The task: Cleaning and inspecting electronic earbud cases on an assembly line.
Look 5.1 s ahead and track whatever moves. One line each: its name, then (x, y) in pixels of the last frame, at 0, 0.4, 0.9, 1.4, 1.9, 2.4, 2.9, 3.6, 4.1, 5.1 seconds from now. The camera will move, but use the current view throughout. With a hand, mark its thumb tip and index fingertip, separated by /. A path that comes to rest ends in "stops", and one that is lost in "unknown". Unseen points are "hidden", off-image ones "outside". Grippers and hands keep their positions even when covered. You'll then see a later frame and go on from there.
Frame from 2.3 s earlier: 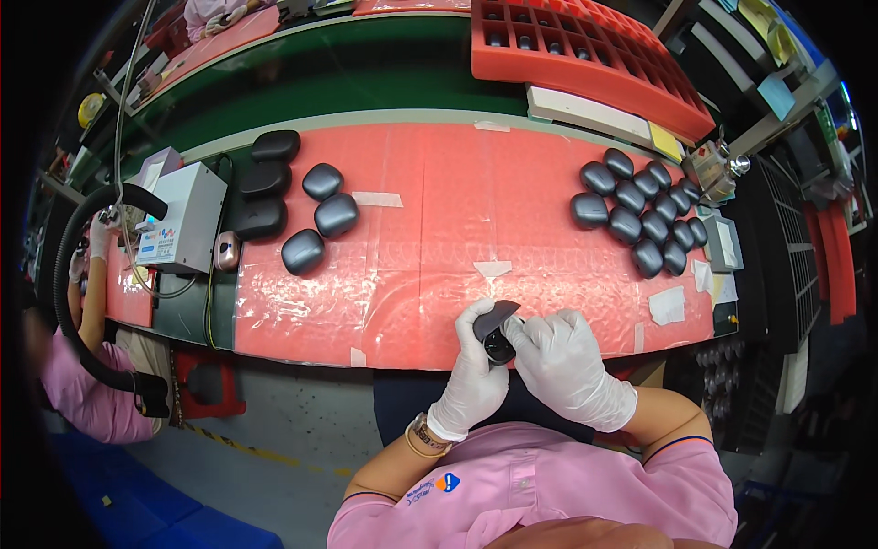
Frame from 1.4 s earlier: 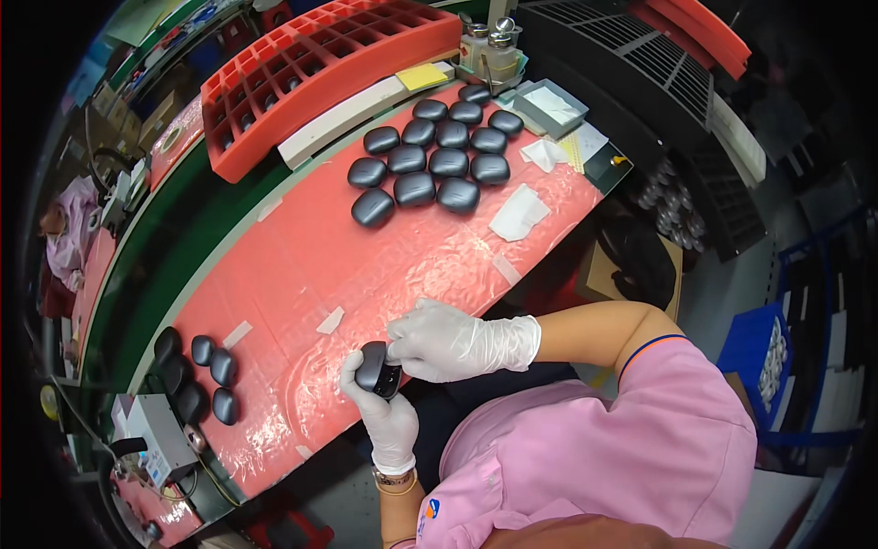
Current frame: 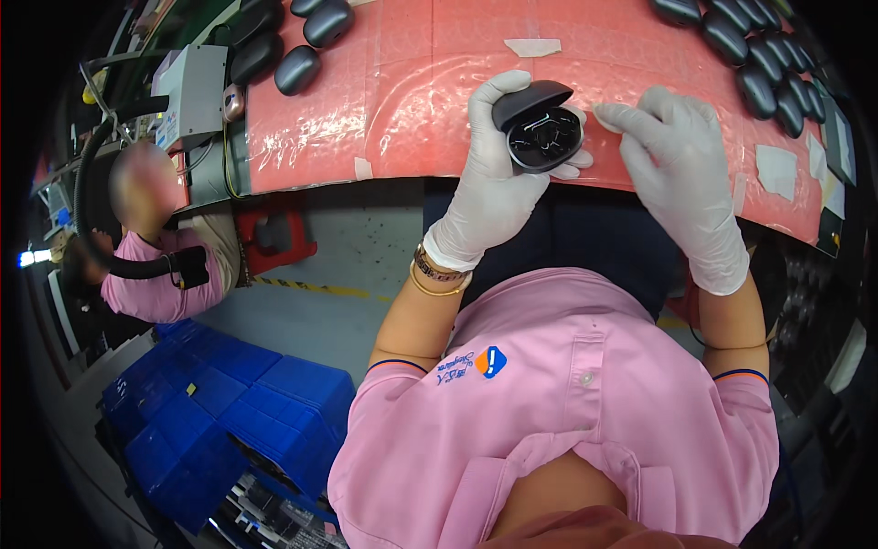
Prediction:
dark gray earbud case: (538, 128) (544, 132) (545, 136) (540, 137) (541, 133) (544, 145) (538, 123) (533, 133) (534, 142) (532, 142)
small white wipe: (606, 117) (580, 129) (610, 131) (560, 151) (549, 153) (573, 142) (598, 110) (596, 125) (604, 153) (579, 144)
left hand: (559, 176)/(523, 79) (563, 177)/(538, 85) (560, 181)/(535, 89) (560, 178)/(528, 89) (558, 177)/(530, 95) (561, 202)/(527, 99) (538, 180)/(550, 97) (544, 182)/(544, 103) (550, 191)/(526, 95) (537, 191)/(535, 111)
right hand: (635, 137)/(604, 112) (610, 139)/(584, 128) (624, 138)/(600, 128) (595, 193)/(560, 141) (566, 202)/(540, 153) (598, 188)/(562, 139) (617, 142)/(598, 90) (615, 156)/(595, 112) (630, 164)/(603, 140) (600, 176)/(573, 152)

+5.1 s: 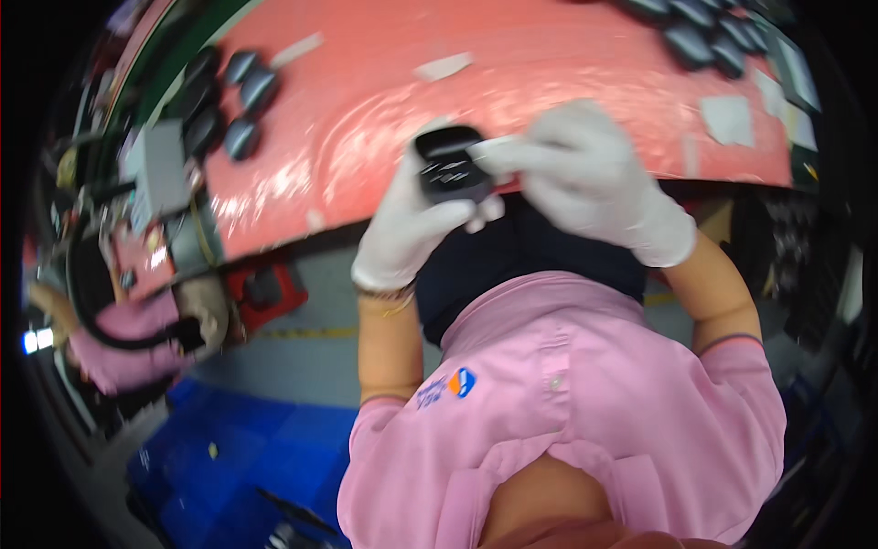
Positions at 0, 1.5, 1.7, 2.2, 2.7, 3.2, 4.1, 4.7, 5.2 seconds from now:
dark gray earbud case: (454, 165) (452, 145) (455, 145) (451, 166) (476, 148) (477, 156) (566, 56) (649, 47) hidden
small white wipe: (492, 155) (479, 120) (464, 173) (476, 191) (467, 90) stops
dark gray earbud case: outside outside outside outside outside outside (577, 5) outside hidden
left hand: (466, 210)/(454, 134) (396, 148)/(435, 104) (417, 164)/(463, 121) (488, 206)/(409, 139) (500, 191)/(438, 130) (475, 184)/(450, 135) outside outside outside
right hand: (523, 179)/(485, 165) (510, 146)/(469, 108) (516, 181)/(460, 159) (520, 187)/(466, 187) (490, 167)/(464, 118) (496, 175)/(476, 127) (574, 78)/(571, 43) (655, 65)/(652, 35) unknown

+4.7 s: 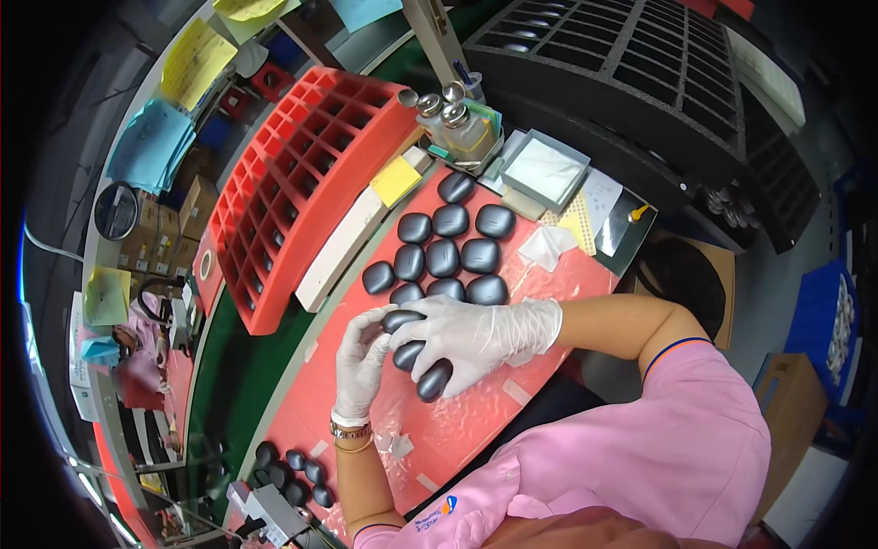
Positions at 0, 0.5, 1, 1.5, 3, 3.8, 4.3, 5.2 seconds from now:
dark gray earbud case: (419, 331) (419, 331) (429, 331) (423, 344) (422, 351) (412, 347) (468, 373) (480, 375)
dark gray earbud case: (406, 295) (406, 295) (406, 295) (406, 295) (413, 299) (408, 306) (423, 316) (425, 323)
dark gray earbud case: (460, 328) (460, 328) (460, 328) (459, 350) (504, 342) hidden hidden hidden
dark gray earbud case: (446, 291) (446, 291) (446, 291) (446, 291) (427, 318) (426, 322) (461, 337) (467, 339)
dark gray earbud case: (487, 291) (487, 291) (487, 291) (481, 291) (486, 317) hidden hidden hidden
dark gray earbud case: (480, 255) (480, 255) (480, 255) (480, 255) (486, 286) hidden hidden hidden
dark gray earbud case: (495, 221) (495, 221) (495, 221) (495, 221) (495, 221) (495, 221) (495, 221) (473, 285)
left hand: (391, 336)/(378, 310) (395, 352)/(385, 331) (436, 348)/(407, 323) (436, 359)/(408, 334) (424, 358)/(415, 341) (402, 357)/(417, 342) (469, 382)/(460, 361) (478, 388)/(470, 360)
right hand: (447, 383)/(431, 371) (574, 54)/(576, 37) (591, 86)/(587, 58) (477, 347)/(460, 330) (528, 347)/(510, 327) (642, 147)/(643, 97) (580, 173)/(574, 145) (484, 285)/(472, 274)

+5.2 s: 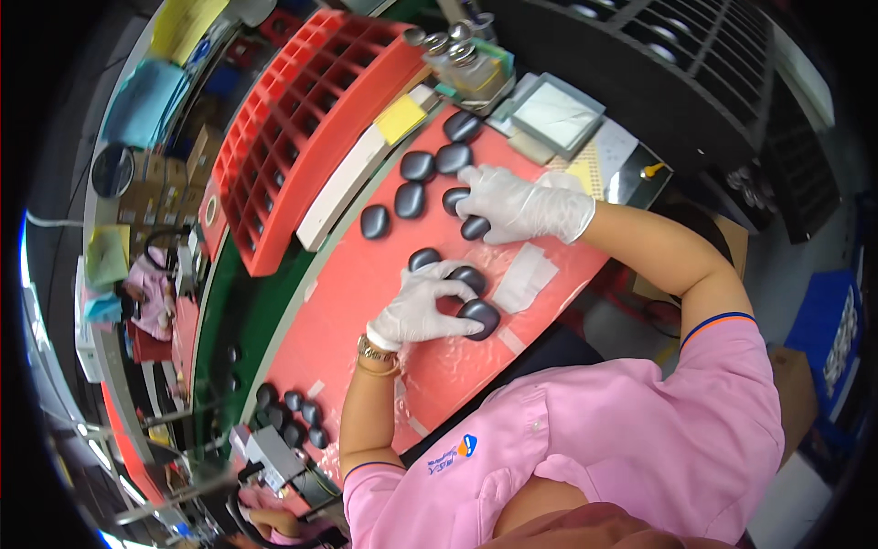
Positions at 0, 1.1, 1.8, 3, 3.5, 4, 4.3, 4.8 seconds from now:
dark gray earbud case: (477, 320) outside hidden hidden hidden hidden hidden hidden
dark gray earbud case: (425, 262) outside hidden hidden hidden hidden hidden hidden
dark gray earbud case: (410, 200) (410, 200) (410, 200) (410, 200) (410, 200) (410, 200) (416, 204) (426, 211)
dark gray earbud case: (466, 281) outside hidden hidden hidden hidden hidden hidden
dark gray earbud case: hidden hidden hidden (221, 331) (234, 321) (245, 313) (250, 310) (248, 334)
left hand: (475, 332)/(469, 303) outside outside (398, 249)/(364, 237) (387, 246)/(363, 233) (248, 301)/(228, 310) (262, 298)/(246, 304) (259, 322)/(246, 332)
right hand: (488, 226)/(477, 214) (661, 18)/(667, 1) (664, 23)/(666, 4) outside outside (414, 180)/(374, 177) (407, 232)/(371, 211) (436, 209)/(410, 189)

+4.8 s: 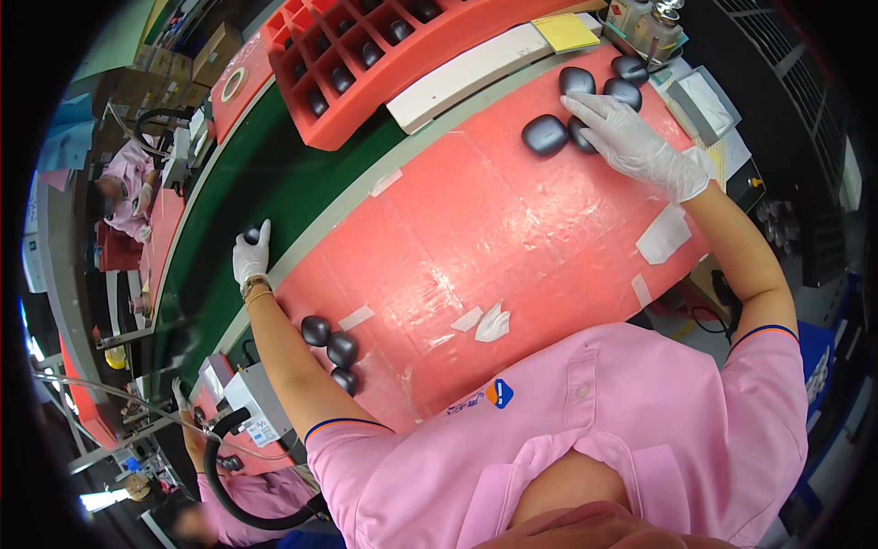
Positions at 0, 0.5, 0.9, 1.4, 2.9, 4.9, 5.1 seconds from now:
dark gray earbud case: (545, 135) (545, 135) (554, 146) (619, 114) hidden hidden hidden
dark gray earbud case: (583, 133) (587, 153) (564, 177) (627, 144) hidden hidden hidden
dark gray earbud case: (252, 236) (316, 286) (334, 290) stops
left hand: (269, 223)/(246, 235) (339, 285)/(301, 275) (454, 163)/(439, 135) (586, 111)/(561, 78) (586, 119)/(586, 111) (599, 125)/(598, 120) (600, 123)/(596, 118)
right hand: (588, 135)/(567, 104) (598, 171)/(591, 144) (579, 190)/(567, 164) (645, 165)/(624, 135) unknown

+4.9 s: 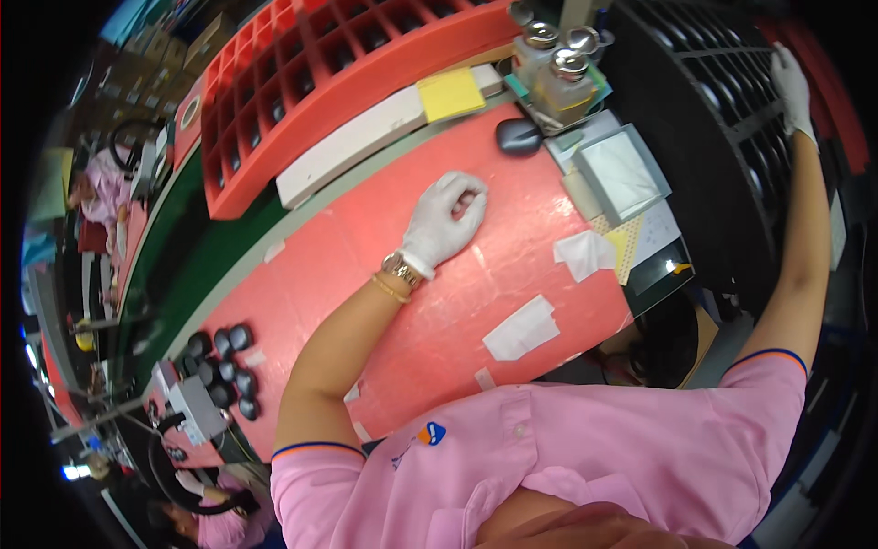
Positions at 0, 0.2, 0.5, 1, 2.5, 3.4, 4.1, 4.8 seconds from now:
dark gray earbud case: (519, 136) (519, 136) (632, 129) (788, 151) hidden hidden hidden hidden
dark gray earbud case: (240, 336) (240, 336) (240, 336) (240, 336) (273, 427) (354, 458) (365, 461) (354, 461)
left hand: (472, 201)/(472, 195) (473, 199)/(471, 193) (475, 194)/(474, 189) (463, 196)/(464, 193) (277, 402)/(239, 397) (358, 461)/(369, 428) (384, 463)/(377, 439) (344, 453)/(374, 437)

